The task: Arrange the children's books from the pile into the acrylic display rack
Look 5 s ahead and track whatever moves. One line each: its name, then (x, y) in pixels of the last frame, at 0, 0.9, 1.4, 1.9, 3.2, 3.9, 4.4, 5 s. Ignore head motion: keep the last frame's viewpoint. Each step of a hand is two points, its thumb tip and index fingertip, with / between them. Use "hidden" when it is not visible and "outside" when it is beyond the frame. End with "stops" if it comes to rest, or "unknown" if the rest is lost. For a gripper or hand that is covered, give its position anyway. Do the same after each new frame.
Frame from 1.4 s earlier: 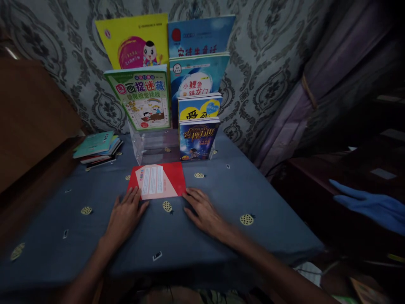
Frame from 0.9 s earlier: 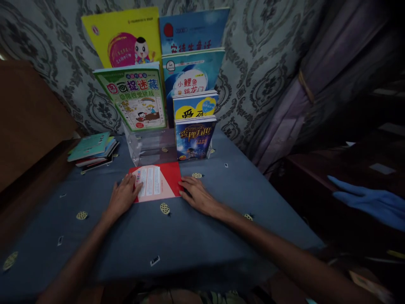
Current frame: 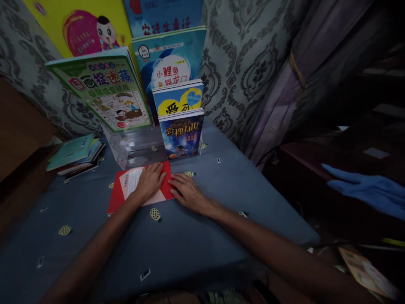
red children's picture book: (142, 187) (142, 187) (142, 187) (142, 187) (142, 198) (152, 199) stops
left hand: (163, 172)/(163, 165) (168, 196)/(173, 184) (153, 220)/(159, 202) (122, 214)/(122, 198) (109, 200)/(99, 182) (127, 197)/(127, 187) (113, 188)/(121, 181) (121, 194)/(123, 183)
right hand: (171, 189)/(165, 183) (175, 185)/(166, 176) (173, 193)/(165, 185) (171, 197)/(163, 187) (181, 187)/(179, 186) (178, 185)/(174, 180) (119, 233)/(111, 229) (139, 191)/(132, 185)

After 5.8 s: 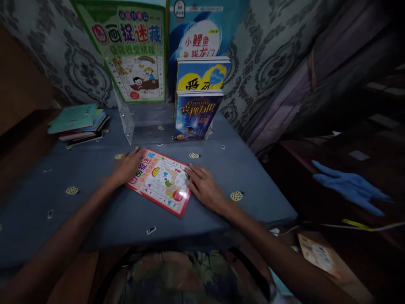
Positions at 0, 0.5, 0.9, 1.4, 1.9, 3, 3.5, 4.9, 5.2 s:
red children's picture book: (161, 180) (155, 188) (154, 187) (155, 185) (157, 182) stops
left hand: (142, 159)/(147, 150) (163, 166)/(174, 158) (152, 168)/(152, 155) (155, 228)/(156, 192) (156, 216)/(162, 188) (156, 176)/(153, 161) (156, 171)/(154, 159) (146, 164)/(147, 155) (145, 164)/(147, 156)
right hand: (186, 182)/(182, 170) (182, 212)/(174, 199) (181, 212)/(175, 199) (181, 211)/(176, 200) (181, 210)/(176, 203) (169, 161)/(165, 153) (173, 182)/(167, 173) (151, 166)/(147, 156) (149, 164)/(147, 155)

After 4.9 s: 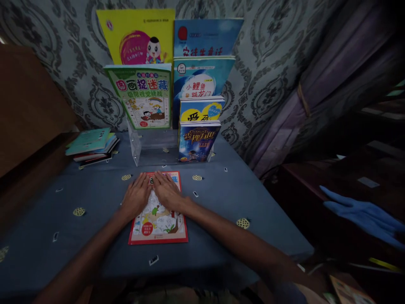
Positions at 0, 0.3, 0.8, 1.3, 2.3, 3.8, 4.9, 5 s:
left hand: (150, 186)/(151, 176) (149, 185)/(151, 177) (152, 182)/(155, 174) (152, 181)/(155, 174) (171, 178)/(170, 175) (180, 198)/(187, 191) (183, 226)/(190, 214) (184, 234)/(191, 220)
right hand: (154, 188)/(151, 177) (152, 186)/(151, 177) (153, 185)/(151, 175) (165, 184)/(163, 176) (176, 185)/(172, 176) (178, 245)/(176, 209) (184, 228)/(184, 197) (184, 228)/(183, 198)

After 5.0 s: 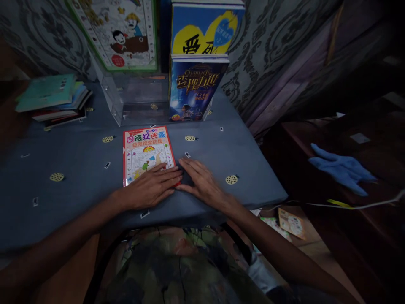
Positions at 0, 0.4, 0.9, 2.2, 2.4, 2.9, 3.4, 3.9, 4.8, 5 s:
red children's picture book: (149, 156) (149, 156) (149, 156) (152, 159) (152, 160) (161, 101) (158, 166) stops
left hand: (175, 191)/(183, 179) (178, 198)/(181, 182) (143, 211)/(147, 192) (129, 148)/(128, 137) unknown
right hand: (176, 185)/(174, 158) (178, 196)/(170, 168) (178, 194)/(166, 178) (166, 145)/(163, 137) (167, 150)/(163, 139) (196, 116)/(189, 111) (166, 166)/(153, 162) (135, 145)/(125, 141) (179, 156)/(172, 144) (180, 160)/(173, 148)

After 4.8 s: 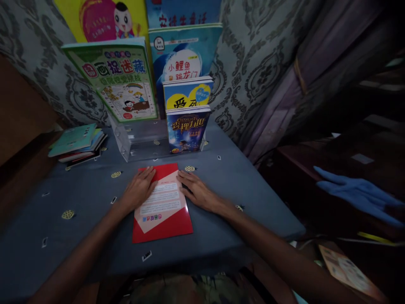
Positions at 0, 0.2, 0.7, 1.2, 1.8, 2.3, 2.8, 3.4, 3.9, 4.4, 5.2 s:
red children's picture book: (160, 199) (160, 199) (160, 199) (160, 199) (160, 199) (160, 199) (160, 199) (160, 199) (165, 220) (164, 233) (148, 185)
left hand: (156, 182)/(157, 170) (169, 175)/(172, 165) (177, 182)/(183, 174) (183, 208)/(190, 197) (187, 257)/(194, 231) (142, 266)/(147, 239) (139, 264)/(145, 243) (143, 248)/(147, 226) (152, 269)/(151, 238) unknown
right hand: (180, 188)/(173, 177) (181, 193)/(174, 180) (183, 199)/(173, 189) (189, 226)/(179, 214) (204, 261)/(187, 247) (197, 259)/(182, 250) (129, 248)/(126, 224) (167, 186)/(164, 174) (188, 260)/(176, 219) (210, 251)/(194, 235) (174, 183)/(166, 177)

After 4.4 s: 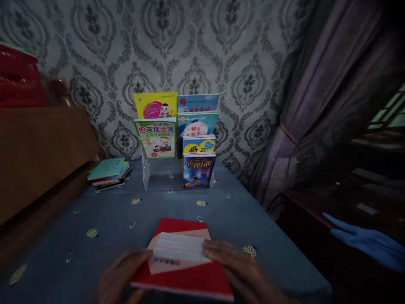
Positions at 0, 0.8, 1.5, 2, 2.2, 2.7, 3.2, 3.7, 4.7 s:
red children's picture book: (182, 251) (171, 206) (157, 131) (157, 131) (157, 130) (157, 133) (159, 139) stops
right hand: (221, 275)/(207, 252) (191, 205)/(184, 201) (174, 127)/(169, 124) (174, 128)/(169, 126) (172, 126)/(168, 124) (174, 130)/(171, 130) (180, 132)/(174, 122) (175, 138)/(171, 134) (167, 145)/(169, 137)

